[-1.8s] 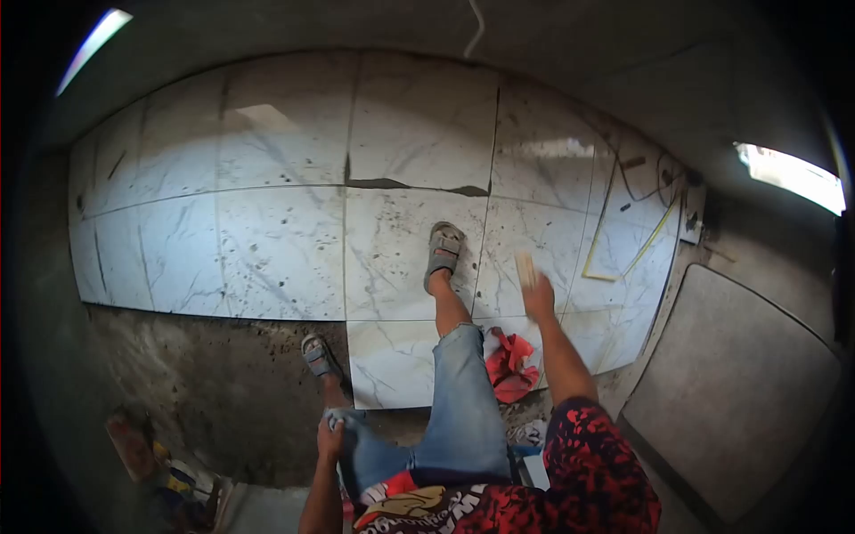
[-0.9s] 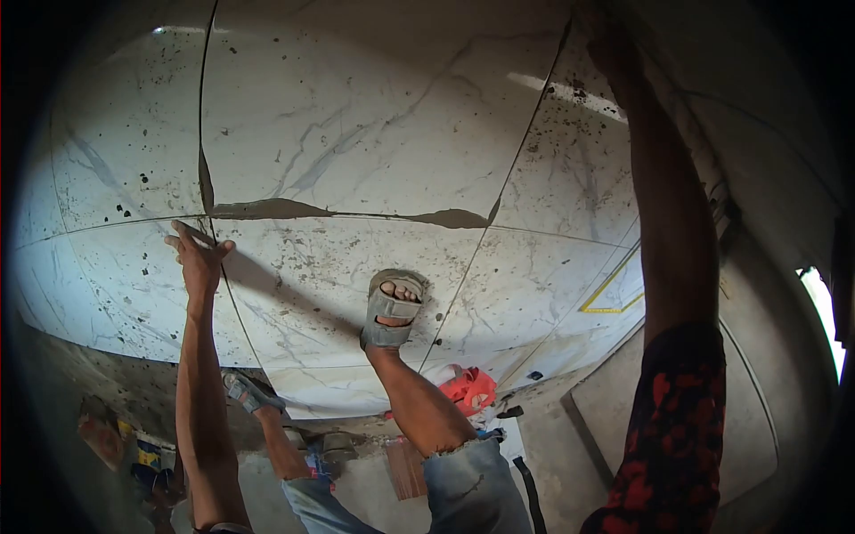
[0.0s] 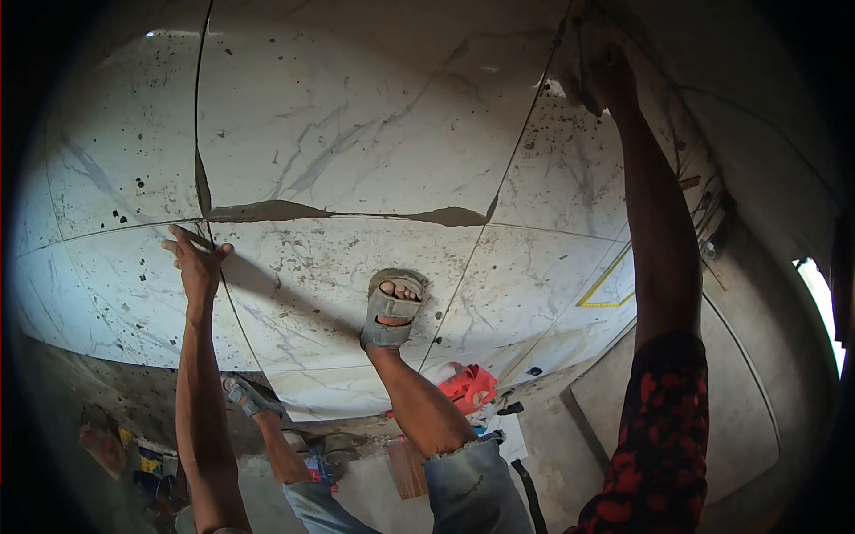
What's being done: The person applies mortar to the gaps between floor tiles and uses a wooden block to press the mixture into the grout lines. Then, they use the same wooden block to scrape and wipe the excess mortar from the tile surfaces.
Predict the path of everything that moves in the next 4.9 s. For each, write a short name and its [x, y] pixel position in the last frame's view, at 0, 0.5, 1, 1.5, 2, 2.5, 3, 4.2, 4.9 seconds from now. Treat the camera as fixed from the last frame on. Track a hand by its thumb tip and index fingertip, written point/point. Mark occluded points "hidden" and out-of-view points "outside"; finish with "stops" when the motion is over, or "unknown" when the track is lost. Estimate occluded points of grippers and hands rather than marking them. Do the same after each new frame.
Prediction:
wooden block: [590, 73] [556, 132] [522, 198] [517, 225] [476, 269] [396, 277] [493, 246] [404, 225] [293, 237]
left hand: [226, 242]/[171, 222] [227, 242]/[173, 222] [227, 241]/[173, 222] [230, 241]/[174, 223] [231, 241]/[173, 224] [233, 241]/[173, 225] [232, 241]/[174, 224] [232, 238]/[172, 224] [183, 290]/[143, 268]
right hand: [589, 55]/[594, 41] [566, 137]/[558, 110] [526, 208]/[528, 182] [516, 237]/[525, 218] [473, 248]/[492, 240] [389, 256]/[410, 241] [487, 239]/[505, 228] [396, 231]/[409, 211] [278, 232]/[292, 213]

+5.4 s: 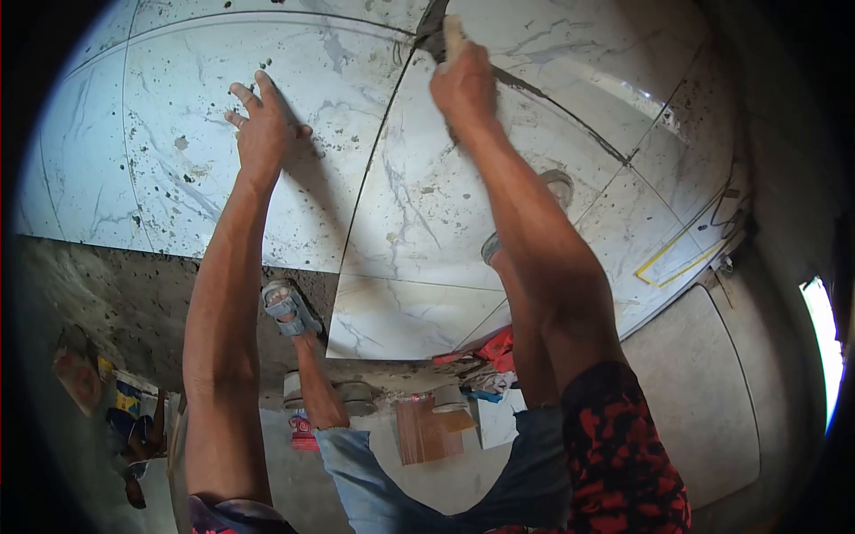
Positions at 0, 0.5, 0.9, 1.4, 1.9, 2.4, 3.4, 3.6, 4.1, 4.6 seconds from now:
wooden block: [456, 64] [457, 47] [458, 33] outside [560, 118] [562, 149] [477, 100] [474, 10] [434, 76] [422, 112]
right hand: [441, 60]/[459, 49] outside [474, 42]/[464, 31] [497, 8]/[492, 1] [549, 111]/[561, 96] [552, 118]/[568, 114] [452, 66]/[468, 51] [478, 23]/[483, 5] [436, 87]/[439, 68] [405, 106]/[419, 87]

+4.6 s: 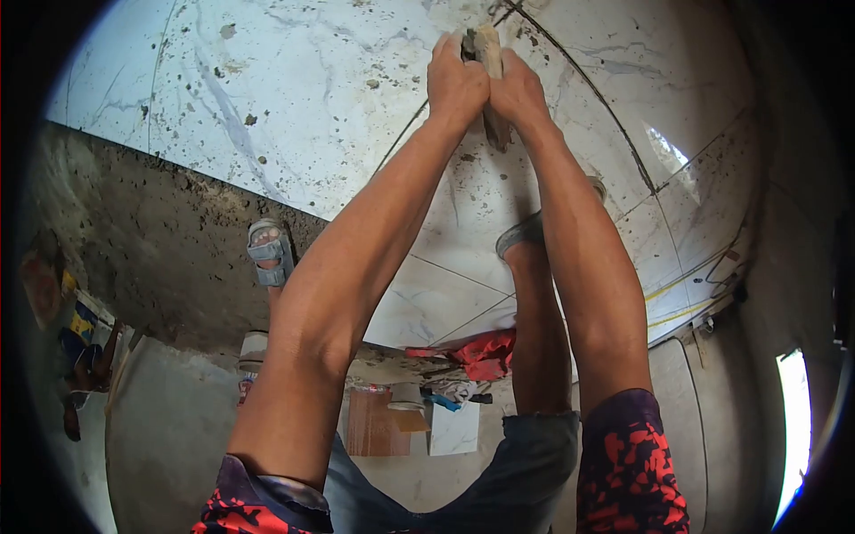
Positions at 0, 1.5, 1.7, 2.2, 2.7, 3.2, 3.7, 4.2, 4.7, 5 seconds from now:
wooden block: [492, 80] [172, 411] [150, 386] [233, 380] [296, 399] [431, 392] [699, 189] [749, 115] [746, 118] [723, 129]
left hand: [474, 61]/[458, 31] [263, 450]/[272, 444] [219, 439]/[227, 420] [228, 403]/[239, 377] [295, 451]/[309, 429] [350, 410]/[371, 382] [498, 67]/[485, 10] [511, 79]/[502, 9] stops
right hand: [479, 67]/[495, 57] [167, 410]/[165, 399] [136, 378]/[142, 366] [217, 369]/[221, 346] [302, 395]/[303, 369] [460, 400]/[450, 329] [703, 178]/[707, 184] [752, 121]/[757, 115] [744, 125]/[745, 121] [729, 124]/[737, 124]

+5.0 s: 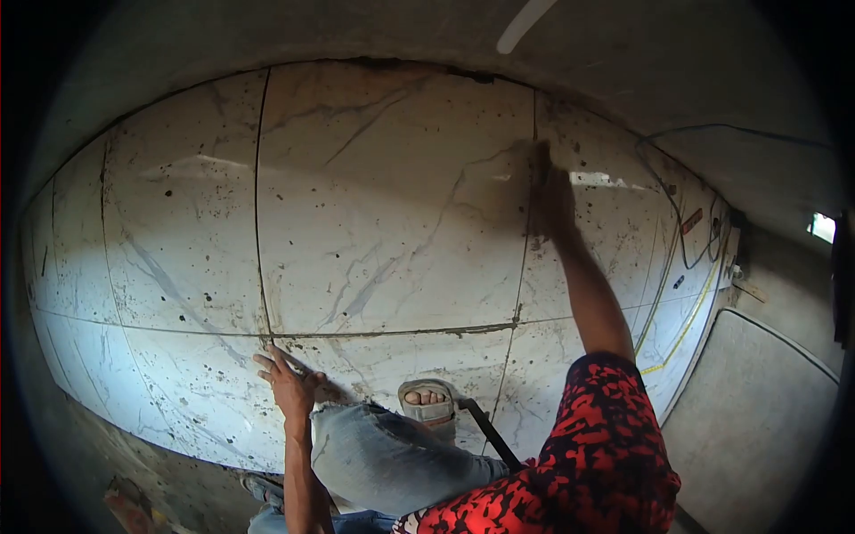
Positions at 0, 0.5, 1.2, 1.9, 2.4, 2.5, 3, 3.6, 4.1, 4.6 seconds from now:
wooden block: [540, 184] [455, 129] [341, 79] [377, 80] [394, 89] [445, 97] [506, 118] [543, 119] [538, 206] [545, 155]
right hand: [540, 170]/[551, 154] [465, 141]/[448, 113] [348, 80]/[333, 55] [382, 78]/[374, 58] [389, 85]/[379, 58] [422, 85]/[415, 61] [490, 111]/[486, 95] [548, 118]/[552, 98] [542, 201]/[543, 175] [539, 135]/[545, 119]

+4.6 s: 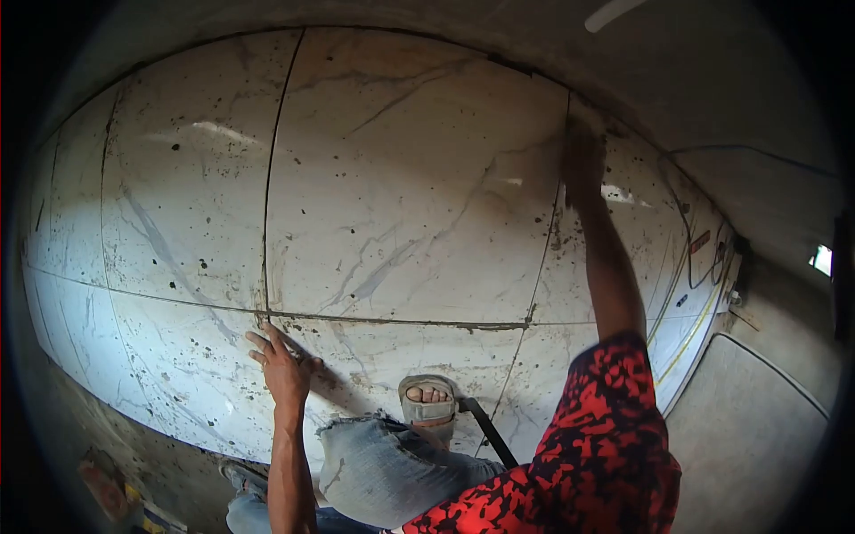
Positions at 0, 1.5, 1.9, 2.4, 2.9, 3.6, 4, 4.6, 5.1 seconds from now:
wooden block: [573, 158] [559, 343] [566, 247] [532, 373] [542, 345] [489, 369] [493, 369] [524, 342] [538, 334]
right hand: [569, 136]/[576, 122] [552, 340]/[567, 316] [557, 238]/[569, 210] [523, 360]/[533, 327] [530, 341]/[545, 311] [494, 356]/[515, 329] [494, 354]/[515, 326] [516, 347]/[530, 313] [526, 337]/[524, 308]

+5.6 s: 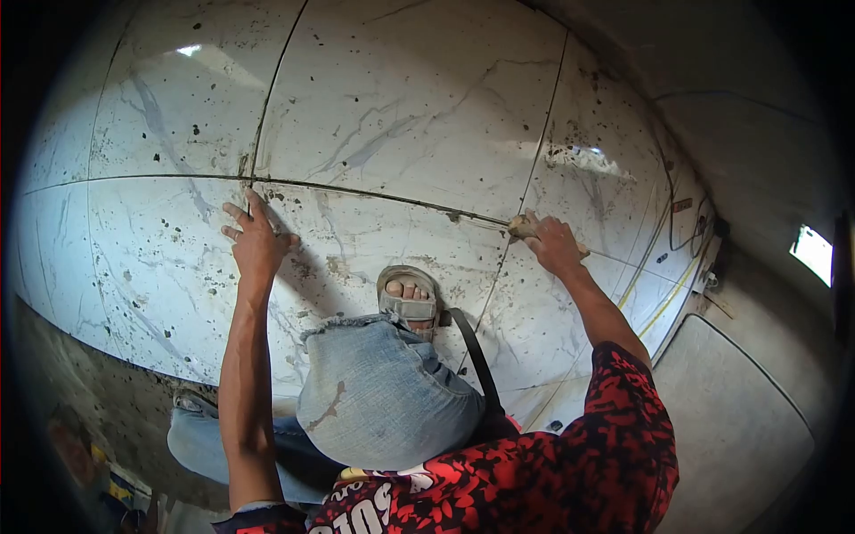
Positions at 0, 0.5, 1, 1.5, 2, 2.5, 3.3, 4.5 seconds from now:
wooden block: [541, 235] [375, 192] [393, 199] [361, 192] [282, 237] [267, 204] [292, 94] [284, 160]
left hand: [291, 236]/[248, 186] [289, 239]/[243, 190] [277, 249]/[232, 201] [242, 270]/[194, 229] [225, 281]/[194, 236] [199, 275]/[191, 240] [249, 270]/[190, 240] [249, 270]/[191, 240]
right hand: [528, 236]/[527, 207] [364, 201]/[357, 164] [385, 206]/[377, 168] [342, 198]/[332, 162] [274, 230]/[251, 204] [241, 226]/[241, 221] [266, 87]/[267, 66] [260, 140]/[269, 124]

